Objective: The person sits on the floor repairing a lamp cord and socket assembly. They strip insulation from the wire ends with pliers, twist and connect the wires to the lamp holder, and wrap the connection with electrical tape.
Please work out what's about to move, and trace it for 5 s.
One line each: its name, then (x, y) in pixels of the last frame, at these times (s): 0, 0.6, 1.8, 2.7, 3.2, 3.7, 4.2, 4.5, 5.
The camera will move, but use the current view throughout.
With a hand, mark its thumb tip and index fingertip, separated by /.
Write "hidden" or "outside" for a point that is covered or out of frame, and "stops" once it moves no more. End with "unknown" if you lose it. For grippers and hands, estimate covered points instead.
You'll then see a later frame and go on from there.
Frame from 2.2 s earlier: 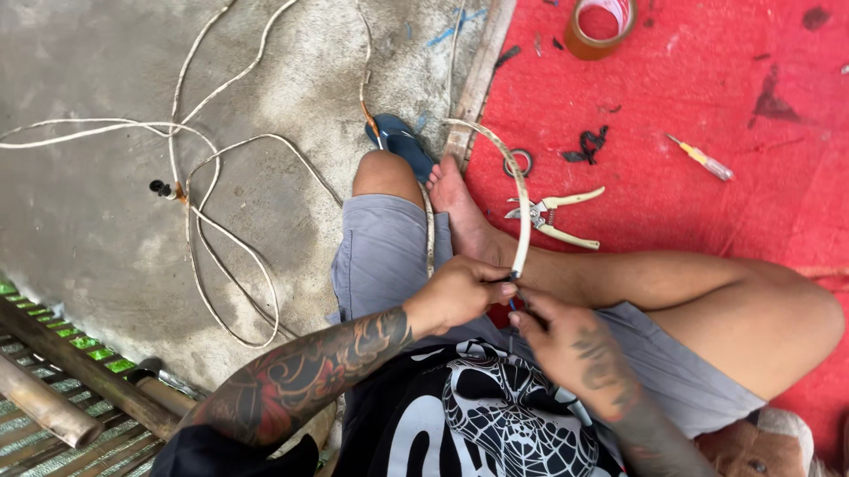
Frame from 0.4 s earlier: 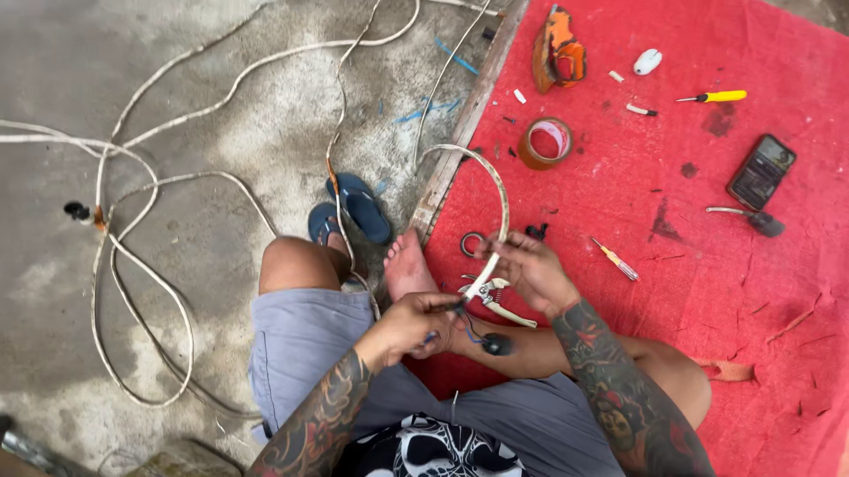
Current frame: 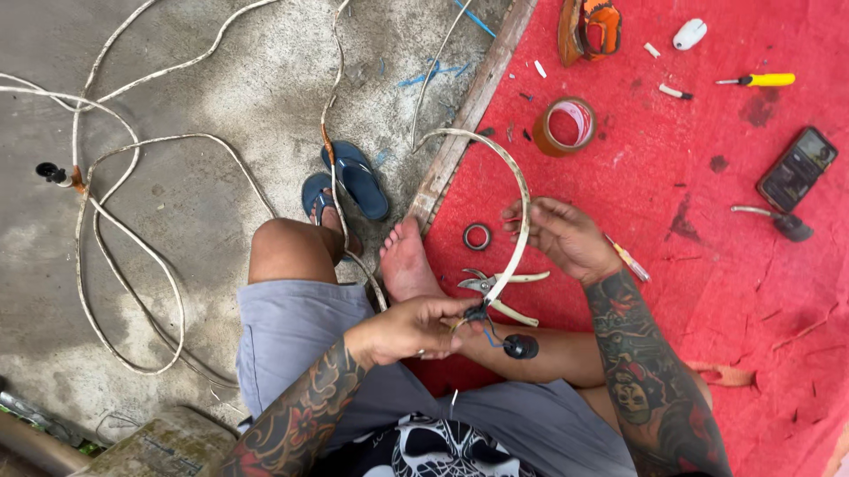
white lamp cord with black socket: (480, 309) (433, 297) (476, 349) stops
brown packing tape roll: (565, 126) (565, 126) (565, 126) (564, 131) (569, 202) (533, 460) (513, 456) (507, 443) (505, 458)
small black electrical tape roll: (476, 237) (476, 237) (547, 399) (575, 243) stops
left hand: (455, 342)/(480, 304) (423, 322)/(439, 288) (438, 353)/(449, 331) (399, 374)/(404, 350) (442, 373)/(439, 343) outside/(547, 438) (467, 446)/(494, 388) (476, 441)/(498, 378) (466, 440)/(500, 397)
right hand: (528, 203)/(509, 200) (550, 146)/(570, 97) (577, 399)/(587, 382) (574, 176)/(570, 133) (592, 236)/(609, 218) outside/(543, 453) outside/(530, 442) outside/(521, 459) outside

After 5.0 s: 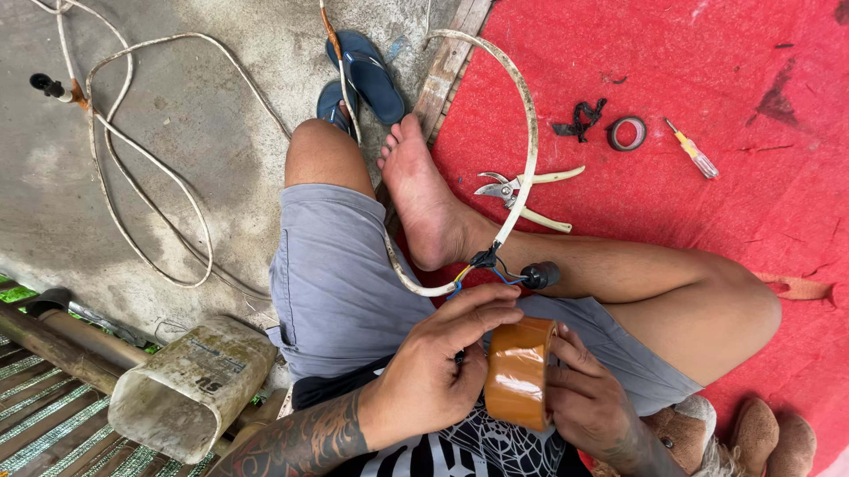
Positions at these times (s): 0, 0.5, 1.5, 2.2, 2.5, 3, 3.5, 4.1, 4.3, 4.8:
white lamp cord with black socket: (488, 256) (488, 256) (494, 258) (500, 251) (490, 235) (492, 243) (523, 190) (509, 238) (501, 246) (497, 250)
brown packing tape roll: (521, 372) (489, 376) (464, 308) (450, 250) (432, 239) (416, 240) (402, 255) (471, 332) (464, 314) (444, 251)
left hand: (478, 353)/(518, 309) (475, 357)/(469, 351) (457, 273)/(449, 266) (462, 297)/(459, 275) (437, 220)/(452, 221) (445, 251)/(410, 204) (458, 290)/(405, 245) (454, 285)/(469, 255) (449, 290)/(463, 265) (466, 293)/(450, 291)
right hand: (550, 390)/(543, 393) (522, 417)/(512, 408) (475, 331)/(481, 307) (481, 287)/(485, 265) (471, 269)/(476, 242) (480, 280)/(492, 266) (410, 196)/(417, 217) (484, 283)/(474, 311) (490, 303)/(487, 303) (488, 270)/(483, 253)

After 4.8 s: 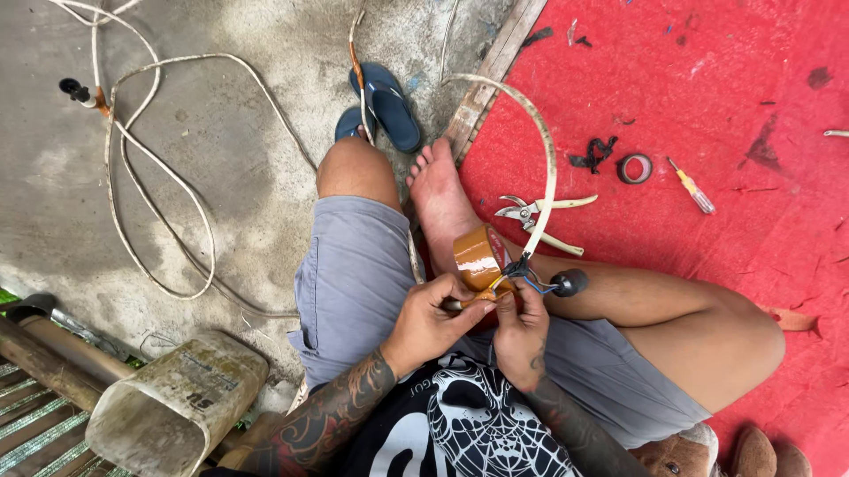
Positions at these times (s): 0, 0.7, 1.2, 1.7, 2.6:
white lamp cord with black socket: (519, 266) (509, 257) (535, 255) (515, 276) (499, 275)
brown packing tape roll: (482, 258) (456, 231) (531, 312) (503, 322) (473, 267)
left hand: (485, 307)/(469, 305) (478, 295)/(485, 278) (484, 301)/(497, 266) (474, 317)/(483, 286) (460, 264)/(468, 283)
right hand: (504, 287)/(499, 271) (482, 261)/(498, 211) (621, 327)/(619, 275) (506, 327)/(508, 335) (501, 296)/(501, 277)

